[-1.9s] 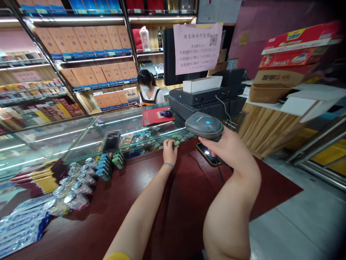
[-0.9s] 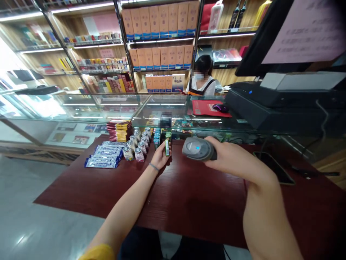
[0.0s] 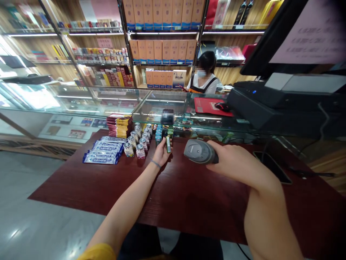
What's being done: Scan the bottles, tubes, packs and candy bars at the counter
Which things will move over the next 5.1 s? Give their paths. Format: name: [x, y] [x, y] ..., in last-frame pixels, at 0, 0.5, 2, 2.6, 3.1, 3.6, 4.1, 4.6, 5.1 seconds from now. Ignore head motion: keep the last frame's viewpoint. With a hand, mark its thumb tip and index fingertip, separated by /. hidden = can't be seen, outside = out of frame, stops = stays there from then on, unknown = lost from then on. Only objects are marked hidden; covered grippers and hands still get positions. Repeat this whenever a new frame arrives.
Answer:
gray barcode scanner: [200, 152] [218, 144] [252, 137] [321, 135] [331, 135] [334, 131] [246, 130] [190, 158] [190, 160]
green gum pack: hidden hidden hidden hidden [234, 138] [223, 143] [175, 149] [161, 146] [160, 146]
left hand: [167, 137]/[170, 137] [173, 143]/[168, 138] [182, 150]/[168, 136] [229, 145]/[222, 133] [233, 141]/[231, 133] [221, 143]/[217, 138] [174, 147]/[173, 140] [161, 141]/[160, 136] [160, 141]/[161, 136]
right hand: [209, 162]/[206, 152] [226, 157]/[221, 145] [255, 150]/[251, 133] [308, 146]/[307, 141] [315, 147]/[312, 142] [308, 142]/[311, 145] [240, 143]/[245, 129] [199, 167]/[194, 154] [199, 168]/[197, 163]

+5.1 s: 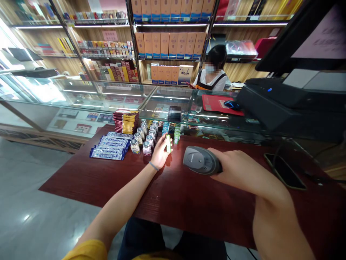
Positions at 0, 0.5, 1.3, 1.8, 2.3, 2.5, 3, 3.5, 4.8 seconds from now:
gray barcode scanner: [201, 160] [221, 149] hidden hidden hidden [253, 141] [252, 140] [253, 139] [209, 159]
green gum pack: [168, 144] [174, 144] [176, 140] [177, 139] [180, 142] [180, 142] [180, 142] [180, 147] [168, 140]
left hand: [168, 138]/[168, 134] [177, 147]/[171, 139] [177, 142]/[174, 137] [178, 143]/[173, 133] [180, 155]/[179, 156] [180, 156]/[179, 157] [178, 148]/[175, 133] [178, 147]/[178, 141] [165, 135]/[167, 131]
right hand: [211, 169]/[209, 163] [229, 161]/[222, 145] unknown

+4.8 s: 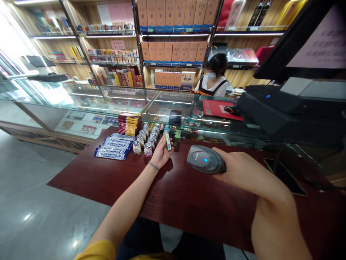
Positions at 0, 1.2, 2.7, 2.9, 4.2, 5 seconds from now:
gray barcode scanner: [205, 160] outside [326, 138] [296, 135] hidden [206, 161]
green gum pack: [168, 142] [241, 143] hidden hidden hidden hidden
left hand: [166, 137]/[168, 134] [232, 145]/[230, 140] [196, 143]/[196, 138] [180, 142]/[179, 136] [175, 137]/[177, 134] [173, 137]/[175, 133]
right hand: [212, 170]/[210, 162] [337, 158]/[342, 158] [303, 149]/[307, 149] [281, 148]/[282, 140] unknown

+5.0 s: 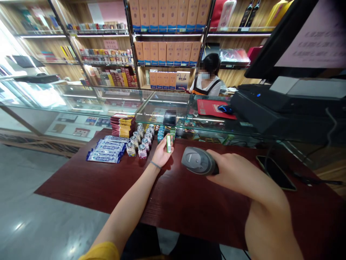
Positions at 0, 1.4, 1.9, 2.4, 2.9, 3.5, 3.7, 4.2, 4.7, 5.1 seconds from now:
gray barcode scanner: [199, 161] outside [332, 142] [312, 139] [272, 139] [255, 139] [251, 139] [205, 158] [199, 159] [210, 148]
green gum pack: [169, 144] [248, 143] [245, 140] [262, 144] hidden hidden hidden hidden hidden hidden
green gum pack: [182, 137] [182, 137] [182, 137] [182, 137] [176, 138] [175, 138] [179, 141] [175, 143] [174, 143] [177, 145]
left hand: [167, 138]/[169, 134] [234, 147]/[230, 141] [231, 144]/[229, 138] [219, 145]/[215, 138] [180, 142]/[175, 133] [176, 142]/[176, 135] [180, 141]/[179, 134] [175, 142]/[173, 135] [174, 141]/[173, 134] [177, 143]/[174, 136]
right hand: [210, 172]/[207, 165] [321, 155]/[323, 158] [312, 153]/[310, 151] [296, 151]/[292, 143] [263, 150]/[261, 134] [248, 149]/[247, 135] [246, 150]/[243, 136] [217, 169]/[215, 161] [208, 167]/[209, 163] [220, 160]/[218, 149]

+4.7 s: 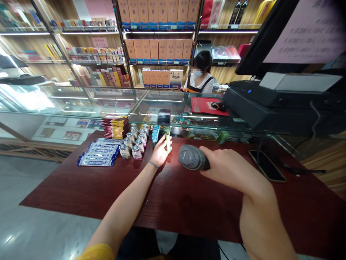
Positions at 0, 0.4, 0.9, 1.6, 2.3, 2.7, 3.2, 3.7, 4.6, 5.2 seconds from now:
gray barcode scanner: [192, 157] [203, 147] [278, 132] [317, 134] [313, 133] [259, 129] [207, 134] [205, 132] [202, 157] [243, 137]
green gum pack: [168, 143] [171, 144] [205, 148] [228, 140] [225, 142] [225, 142] hidden hidden hidden hidden
green gum pack: [170, 134] [170, 134] [170, 134] [170, 134] [170, 134] [169, 133] [167, 133] [174, 136] [170, 142] [199, 142]
left hand: [168, 140]/[167, 133] [171, 142]/[168, 135] [208, 150]/[202, 143] [229, 144]/[225, 139] [222, 145]/[218, 136] [181, 138]/[178, 130] [172, 139]/[169, 129] [174, 137]/[173, 132] [168, 138]/[170, 133] [202, 143]/[197, 138]
right hand: [202, 165]/[203, 161] [213, 158]/[211, 147] [273, 146]/[273, 133] [306, 147]/[302, 136] [300, 145]/[295, 136] [253, 142]/[252, 132] [211, 146]/[208, 132] [207, 144]/[206, 133] [207, 167]/[205, 157] [240, 147]/[241, 139]

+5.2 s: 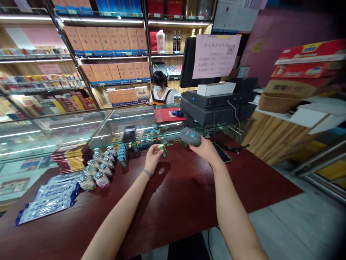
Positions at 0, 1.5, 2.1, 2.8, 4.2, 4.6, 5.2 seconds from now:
gray barcode scanner: [190, 136] [200, 135] [169, 148] [165, 153] [176, 143] [202, 135] [207, 134]
green gum pack: [163, 149] [186, 144] stops
green gum pack: hidden hidden [134, 148] hidden [144, 158] [181, 149] [190, 145]
left hand: [164, 151]/[160, 146] [159, 149]/[156, 142] [141, 151]/[136, 143] unknown
right hand: [190, 145]/[190, 138] [197, 142]/[200, 142] [171, 156]/[171, 151] [167, 161]/[165, 151] [178, 152]/[179, 143] [200, 142]/[202, 136] [206, 142]/[207, 138]

